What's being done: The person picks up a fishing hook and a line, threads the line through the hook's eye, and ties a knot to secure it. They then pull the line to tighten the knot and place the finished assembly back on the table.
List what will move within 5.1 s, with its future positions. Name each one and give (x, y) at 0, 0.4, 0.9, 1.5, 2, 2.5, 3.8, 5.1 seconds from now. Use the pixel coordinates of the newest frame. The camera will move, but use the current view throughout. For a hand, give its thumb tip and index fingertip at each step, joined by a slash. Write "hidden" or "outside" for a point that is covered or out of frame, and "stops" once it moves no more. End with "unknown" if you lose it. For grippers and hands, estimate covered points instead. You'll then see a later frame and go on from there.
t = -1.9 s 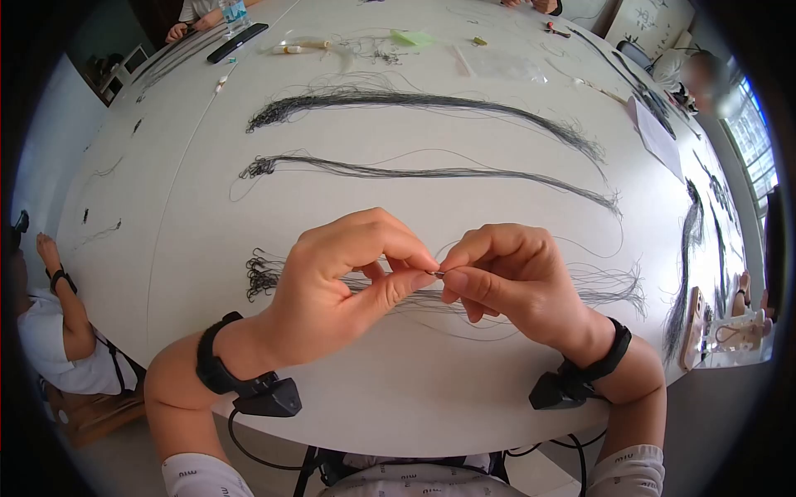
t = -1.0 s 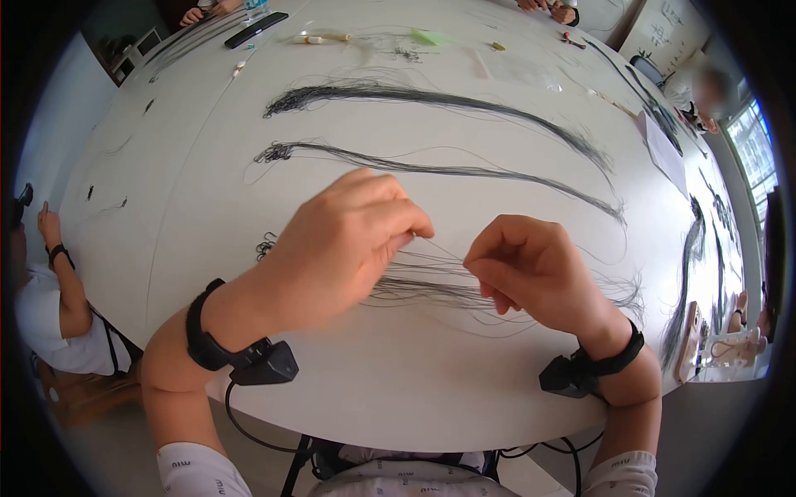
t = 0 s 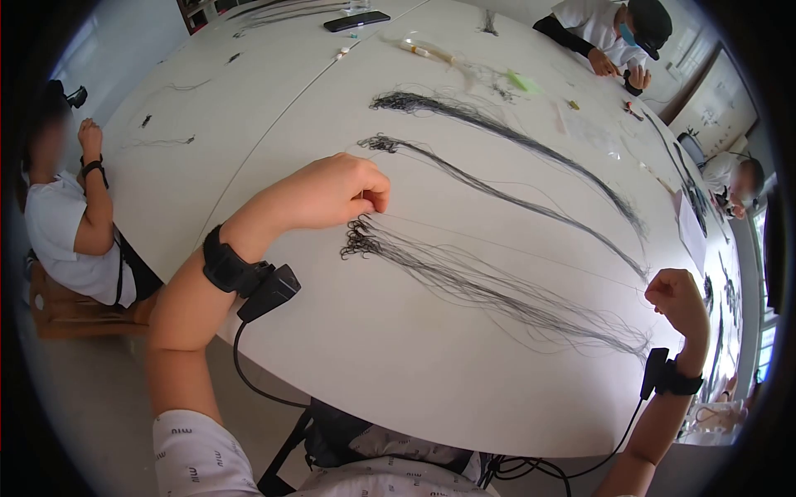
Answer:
fishing hook with thin line: (504, 248) (507, 268) (512, 273) hidden hidden hidden hidden hidden
left hand: (368, 208)/(372, 206) (361, 213)/(364, 211) (363, 215)/(368, 215) (343, 159)/(344, 152) (350, 138)/(350, 135) (354, 148)/(352, 143) (359, 139)/(357, 138) (357, 132)/(360, 126)
right hand: (650, 296)/(653, 299) (664, 327)/(665, 328) (662, 333)/(665, 333) (589, 291)/(595, 290) (565, 290)/(573, 290) (563, 295)/(573, 291) (565, 294)/(575, 292) (567, 289)/(574, 288)

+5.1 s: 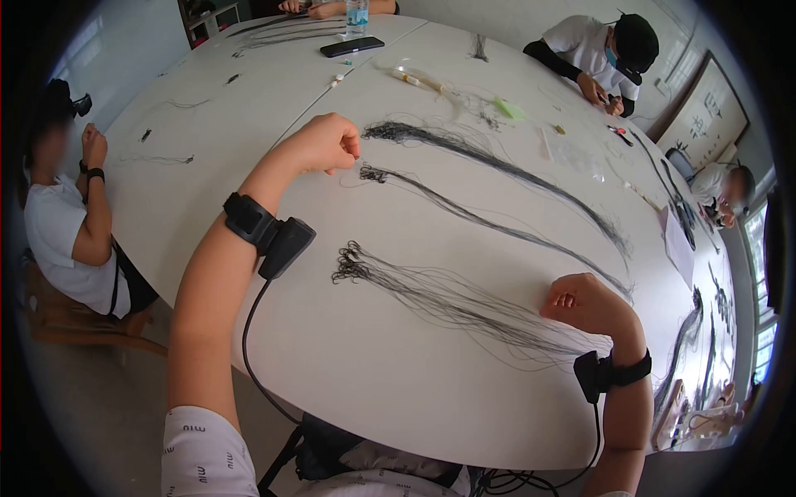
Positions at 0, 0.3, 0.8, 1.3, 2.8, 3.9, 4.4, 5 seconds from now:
fishing hook with thin line: (361, 159) (359, 162) (379, 168) (374, 166) (432, 132) (521, 170) (735, 284) (695, 285)
left hand: (347, 159)/(350, 154) (346, 162)/(346, 159) (346, 160)/(354, 150) (362, 169)/(376, 144) (362, 174)/(368, 155) (385, 177)/(387, 177) (384, 176)/(384, 175) (394, 152)/(389, 153)
right hand: (546, 309)/(553, 307) (503, 295)/(514, 289) (403, 180)/(406, 177) (374, 170)/(379, 166) (447, 134)/(440, 136) (613, 170)/(602, 171) (759, 305)/(758, 288) (714, 286)/(712, 281)

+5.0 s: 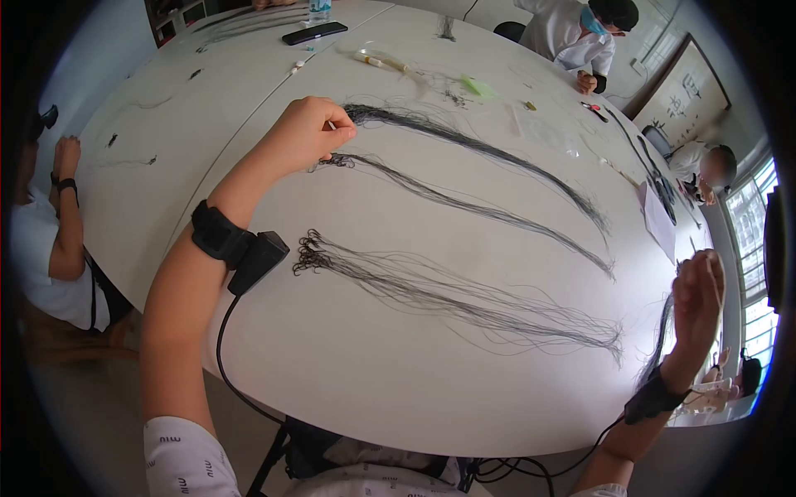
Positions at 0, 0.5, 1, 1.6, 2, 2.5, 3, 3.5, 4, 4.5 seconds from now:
fishing hook with thin line: (682, 261) (469, 279) (463, 274) (465, 278) (463, 285) (458, 294) (460, 298) (466, 294) stops
left hand: (352, 134)/(347, 136) (462, 282)/(469, 260) (454, 274)/(469, 262) (447, 279)/(450, 277) (450, 292)/(448, 286) (448, 300)/(441, 295) (442, 303)/(443, 297) (444, 299)/(447, 295) (441, 295)/(448, 292) (449, 301)/(450, 299)
right hand: (703, 262)/(700, 257) (478, 284)/(476, 288) (469, 286)/(468, 278) (475, 283)/(473, 279) (469, 291)/(471, 283) (471, 300)/(472, 293) (470, 309)/(472, 301) (479, 302)/(481, 292) (477, 305)/(475, 294) (474, 304)/(476, 300)

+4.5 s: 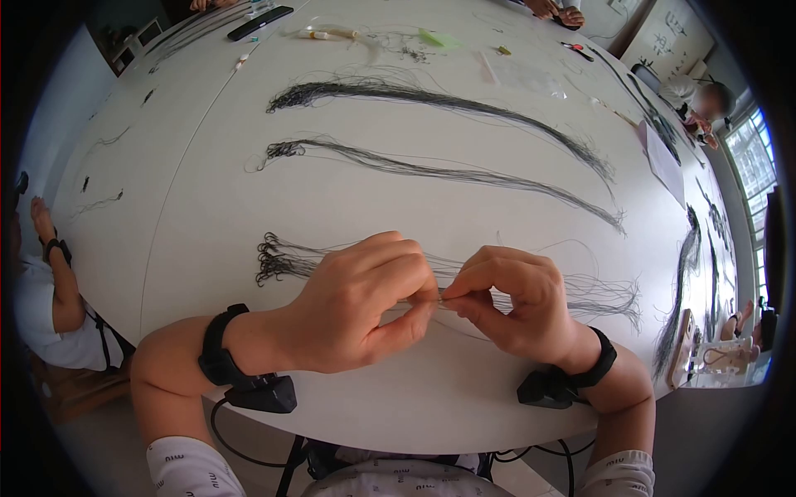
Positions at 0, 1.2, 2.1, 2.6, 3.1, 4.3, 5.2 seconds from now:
left hand: (420, 303)/(420, 302) (418, 304)/(425, 301) (428, 295)/(427, 290) (429, 295)/(441, 288) (421, 288)/(431, 287) (422, 312)/(438, 291) (414, 292)/(426, 290)
right hand: (453, 300)/(454, 297) (461, 296)/(465, 297) (463, 294)/(466, 288) (460, 292)/(451, 293) (464, 288)/(458, 293) (455, 300)/(454, 297) (472, 291)/(469, 292)

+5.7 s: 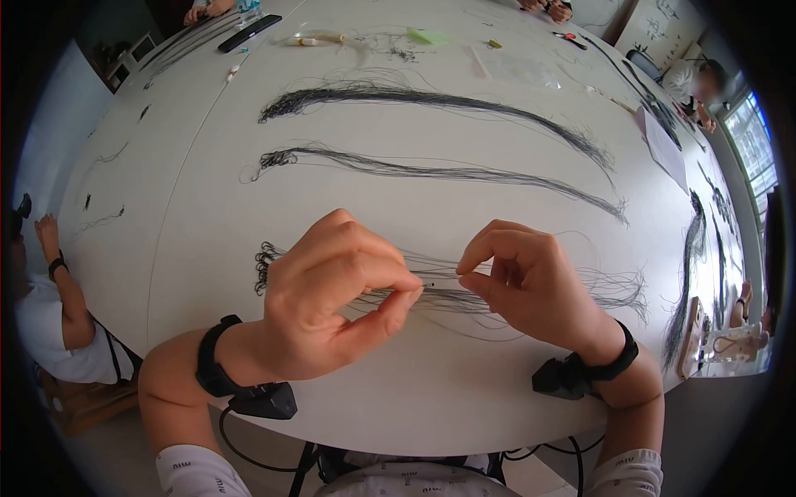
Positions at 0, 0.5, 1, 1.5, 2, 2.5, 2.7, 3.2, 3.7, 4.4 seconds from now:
fishing hook with thin line: (433, 285) (437, 296) (445, 305) (438, 294) (432, 288) (443, 301) (441, 303) (445, 265) (408, 212) (447, 242)
left hand: (400, 288)/(406, 285) (415, 305)/(419, 301) (423, 308)/(439, 298) (414, 289)/(420, 284) (410, 294)/(416, 285) (416, 310)/(431, 294) (415, 314)/(432, 290) (373, 256)/(386, 249) (250, 215)/(256, 204) (260, 238)/(264, 235)
right hand: (474, 287)/(471, 269) (452, 309)/(449, 288) (460, 299)/(452, 303) (458, 300)/(449, 303) (460, 309)/(446, 287) (461, 306)/(449, 299) (459, 308)/(450, 304) (521, 278)/(530, 276) (741, 192)/(725, 192) (621, 213)/(627, 230)

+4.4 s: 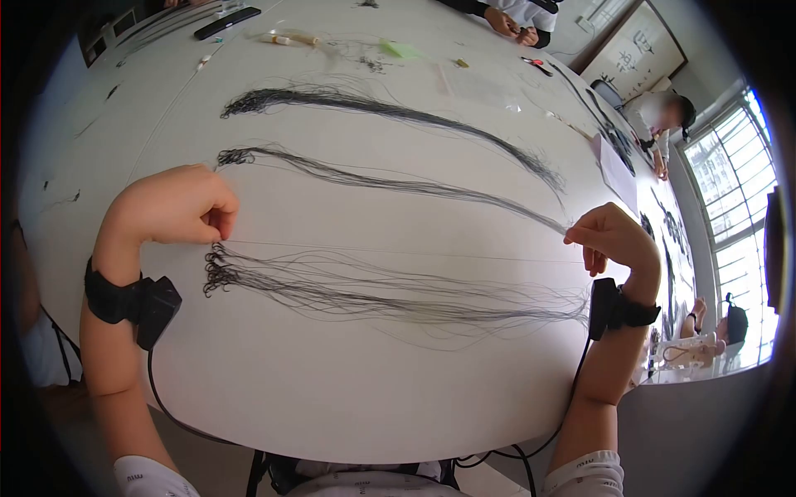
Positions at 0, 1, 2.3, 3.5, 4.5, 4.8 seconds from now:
fishing hook with thin line: (398, 252) (373, 263) hidden hidden hidden hidden
fishing hook with thin line: hidden hidden hidden hidden (257, 154) (257, 136)
loose bundle of hooked black lines: (392, 302) (392, 302) (372, 308) (357, 312) stops
left hand: (212, 237)/(217, 235) (221, 253)/(230, 243) (268, 322)/(306, 288) (238, 144)/(238, 142) (250, 149)/(247, 146) (250, 127)/(244, 128)
right hand: (570, 231)/(575, 247) (518, 258)/(503, 250) (477, 353)/(432, 325) (449, 260)/(460, 267) unknown

